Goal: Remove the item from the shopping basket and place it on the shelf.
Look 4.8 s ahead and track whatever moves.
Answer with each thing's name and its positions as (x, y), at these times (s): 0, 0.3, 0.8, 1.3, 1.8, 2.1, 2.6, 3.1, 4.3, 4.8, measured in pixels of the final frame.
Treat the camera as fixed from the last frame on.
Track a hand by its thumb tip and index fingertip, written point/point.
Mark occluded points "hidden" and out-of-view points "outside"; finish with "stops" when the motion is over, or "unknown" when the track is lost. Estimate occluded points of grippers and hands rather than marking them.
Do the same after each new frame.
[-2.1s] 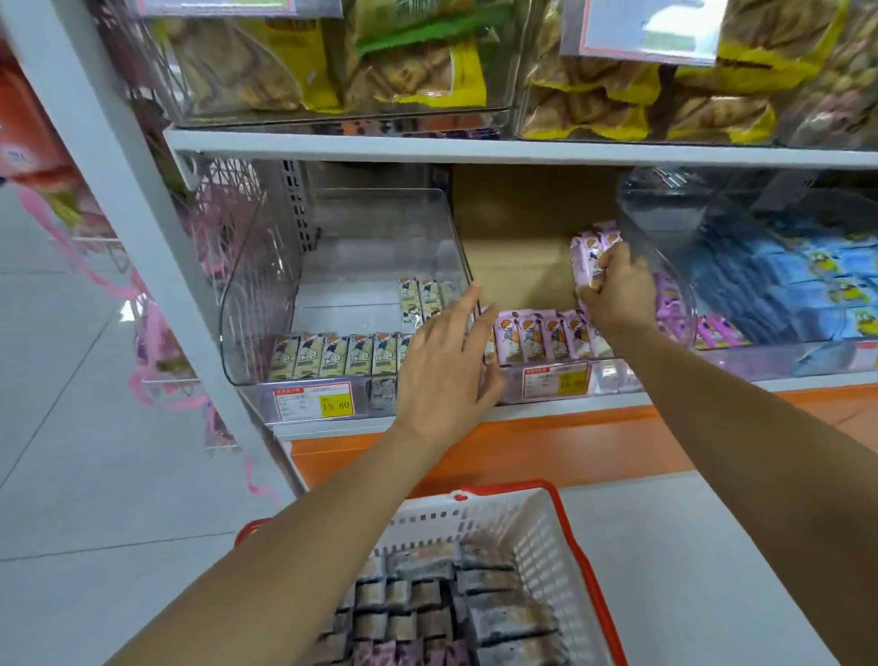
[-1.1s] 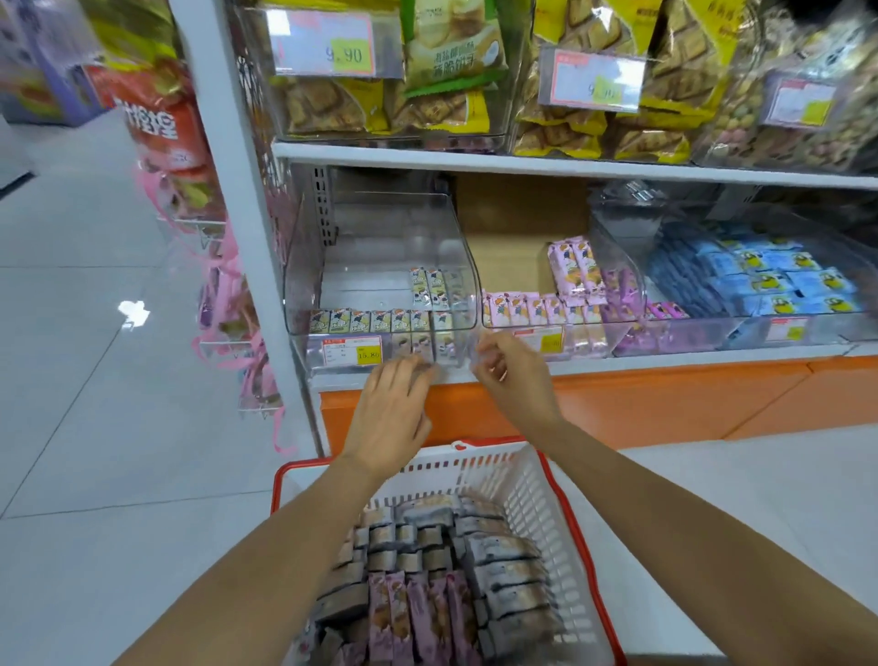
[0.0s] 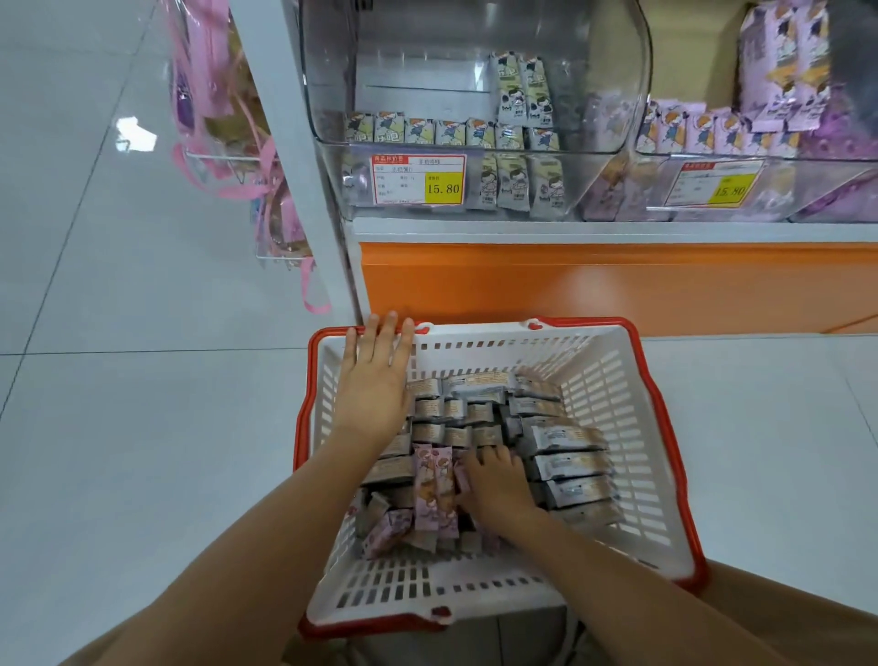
pink snack packet: (462, 481) (462, 480) (488, 354) (812, 77) (739, 36) (743, 33) (761, 48) stops
pink snack packet: (446, 490) (446, 490) (446, 490) (446, 490) (446, 490) (446, 490) (446, 490) (446, 490) (450, 468) (536, 320)
left hand: (407, 373)/(404, 311) (412, 375)/(406, 312) (455, 329)/(468, 258) (648, 156)/(685, 59) (618, 175)/(644, 83) (610, 177)/(640, 89) (592, 209)/(642, 121) (426, 358)/(435, 317) (401, 374)/(408, 312) (460, 307)/(479, 252)
right hand: (452, 493)/(464, 448) (466, 495)/(455, 447) (502, 380)/(503, 347) (831, 100)/(859, 60) (740, 55)/(759, 38) (730, 64)/(754, 39) (744, 86)/(745, 60) (504, 327)/(500, 316) (456, 478)/(445, 445) (559, 347)/(532, 309)

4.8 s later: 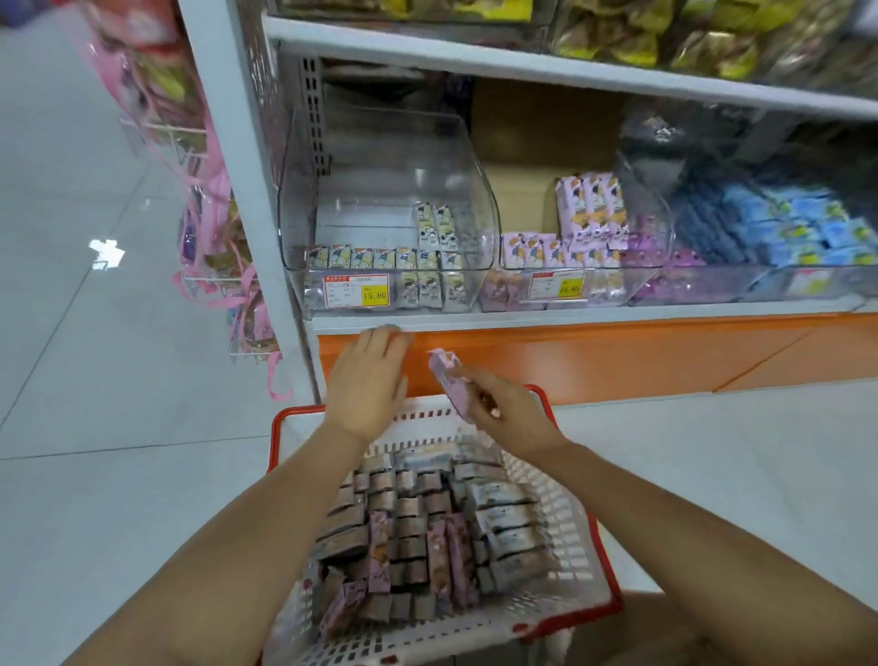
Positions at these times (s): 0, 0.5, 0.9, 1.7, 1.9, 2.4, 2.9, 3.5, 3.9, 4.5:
pink snack packet: (451, 383) (580, 212) (557, 193) (556, 205) stops
pink snack packet: (380, 552) (380, 552) (380, 552) (380, 552) (380, 552) (380, 552) (381, 540) (404, 466) (536, 307) (540, 190)
left hand: (395, 377)/(407, 337) (494, 277)/(505, 213) (492, 283)/(501, 216) (476, 300)/(496, 240) (424, 352)/(434, 321) (341, 434)/(341, 380) (342, 441)/(336, 388) (353, 424)/(358, 378) (443, 316)/(461, 279) (491, 284)/(505, 221)
right hand: (472, 403)/(448, 375) (593, 224)/(583, 192) (563, 211)/(557, 180) (539, 232)/(529, 219) (481, 298)/(469, 293) (389, 502)/(377, 476) (372, 564)/(367, 550) (419, 465)/(410, 455) (568, 325)/(554, 302) (550, 202)/(550, 183)

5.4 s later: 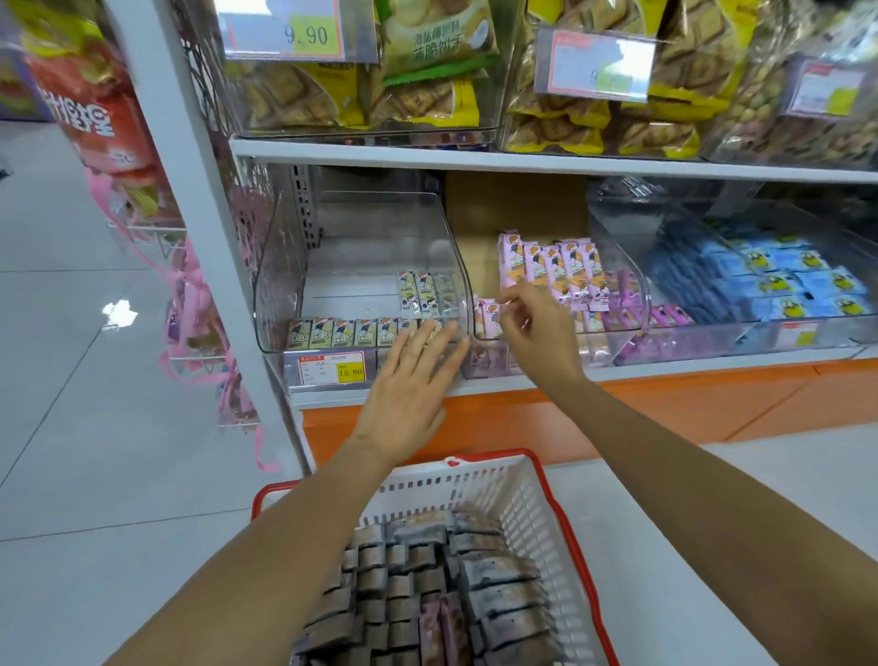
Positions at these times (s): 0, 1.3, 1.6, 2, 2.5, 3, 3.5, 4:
pink snack packet: (431, 633) (424, 613) (417, 580) (460, 447) (534, 263) (494, 250) (491, 257) (493, 263)
left hand: (435, 398)/(458, 333) (357, 518)/(359, 460) (355, 519)/(360, 459) (392, 451)/(404, 409) (459, 360)/(468, 293) (458, 356)/(463, 298) (457, 361)/(465, 299) (437, 388)/(457, 320)
right hand: (508, 307)/(499, 300) (412, 655)/(417, 642) (418, 598)/(417, 580) (472, 470)/(457, 448) (535, 288)/(524, 264) (486, 269)/(488, 241) (496, 284)/(495, 247) (491, 301)/(477, 288)

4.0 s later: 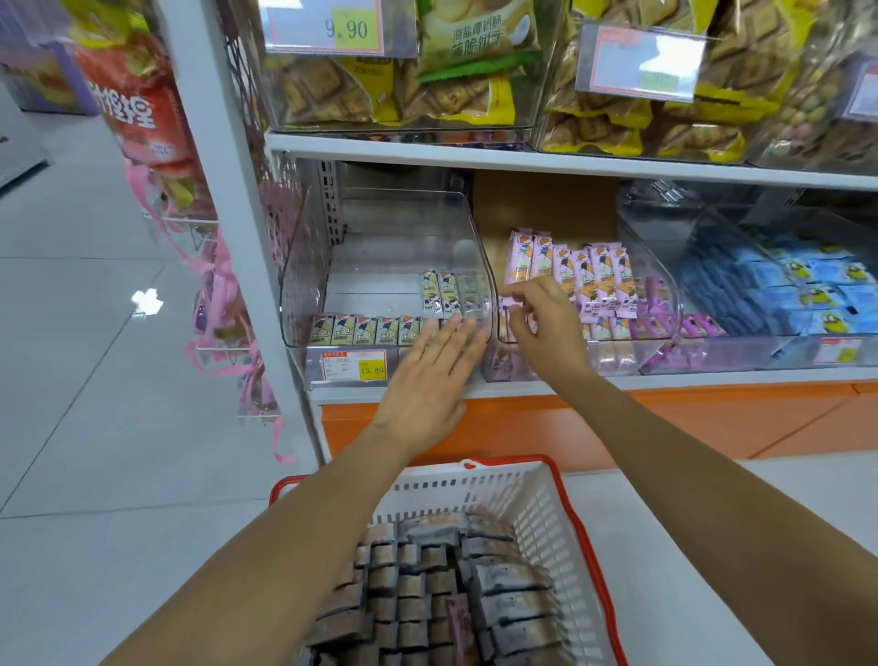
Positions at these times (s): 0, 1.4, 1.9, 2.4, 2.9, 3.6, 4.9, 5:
pink snack packet: hidden outside (369, 559) (433, 451) (496, 481) (544, 315) (495, 257) (495, 257)
left hand: (458, 390)/(482, 322) (290, 618)/(272, 557) (361, 553)/(364, 520) (432, 459)/(417, 456) (491, 496)/(494, 499) (499, 342)/(496, 313) (456, 414)/(486, 351) (442, 445)/(471, 382)
right hand: (517, 304)/(503, 290) (344, 659)/(347, 663) (383, 509)/(386, 514) (439, 501)/(452, 451) (513, 462)/(523, 424) (555, 338)/(562, 300) (529, 314)/(512, 308) (522, 358)/(509, 353)

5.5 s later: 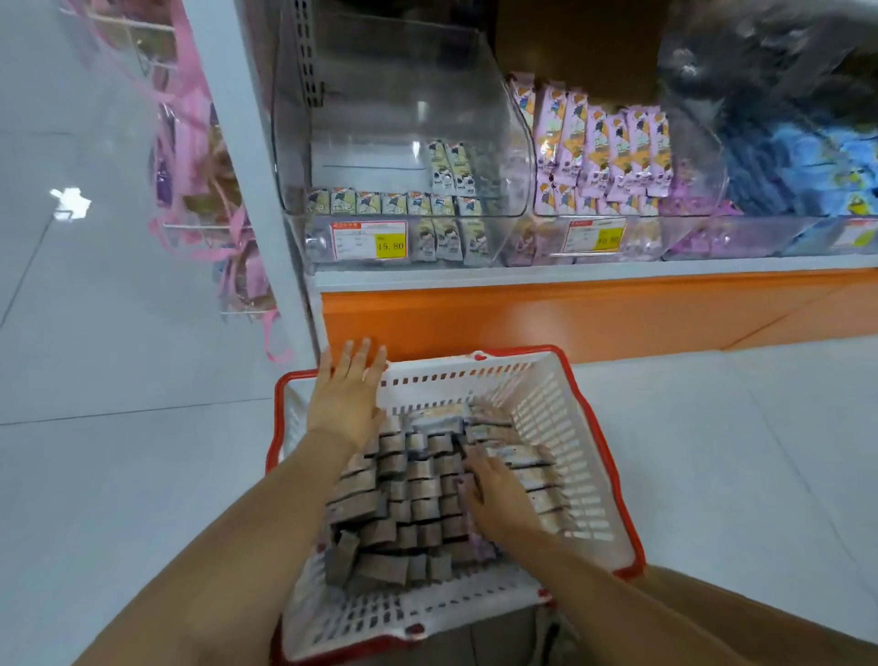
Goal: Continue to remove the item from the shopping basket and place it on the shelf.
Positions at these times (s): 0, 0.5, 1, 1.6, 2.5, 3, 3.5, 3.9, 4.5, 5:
pale green snack packet: (519, 455) (519, 455) (489, 458) (443, 381) (423, 325) (404, 215) (415, 149) (410, 168) (407, 160) (417, 163)
left hand: (384, 398)/(383, 338) (371, 408)/(372, 348) (368, 410)/(372, 348) (400, 386)/(410, 380) (387, 317)/(394, 332) (347, 218)/(339, 184) (332, 287)/(354, 202) (331, 278)/(354, 201) (328, 284)/(352, 200) (369, 338)/(370, 248)
right hand: (466, 478)/(466, 454) (456, 488)/(457, 470) (494, 460)/(497, 441) (464, 355)/(452, 363) (444, 325)/(429, 297) (435, 238)/(424, 203) (413, 148)/(422, 130) (403, 169)/(416, 166) (413, 175)/(418, 168) (433, 231)/(415, 233)

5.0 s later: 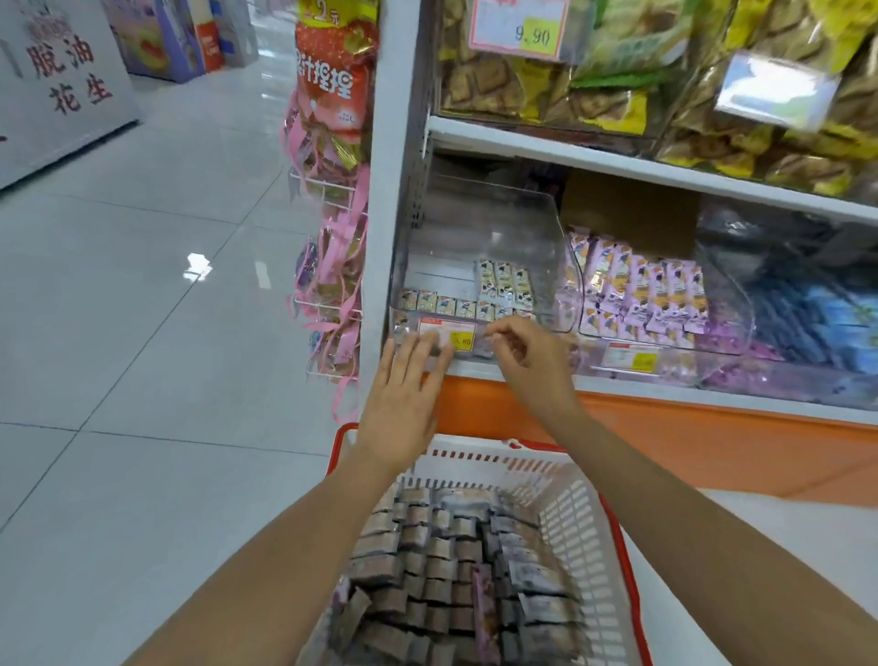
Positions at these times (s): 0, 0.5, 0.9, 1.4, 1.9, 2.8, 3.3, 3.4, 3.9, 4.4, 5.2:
pale green snack packet: hidden hidden (514, 551) (492, 445) (463, 405) (466, 274) (463, 276) (464, 275) stops
pale green snack packet: hidden hidden hidden hidden hidden hidden hidden hidden hidden (514, 544) (492, 485)
left hand: (429, 410)/(445, 340) (440, 476)/(452, 428) (431, 482)/(445, 431) (475, 431)/(480, 447) (459, 386)/(449, 388) (406, 360)/(432, 301) (403, 358)/(430, 303) (400, 362)/(430, 301) (421, 413)/(450, 341) (435, 472)/(447, 420) (446, 460)/(446, 437)
right hand: (497, 334)/(483, 334) (506, 545)/(509, 530) (508, 555)/(516, 558) (524, 426)/(520, 413) (486, 426)/(485, 402) (466, 271)/(469, 268) (461, 283)/(468, 295) (465, 282)/(467, 285) (485, 335)/(472, 334) (512, 525)/(504, 514) (501, 464)/(495, 445)

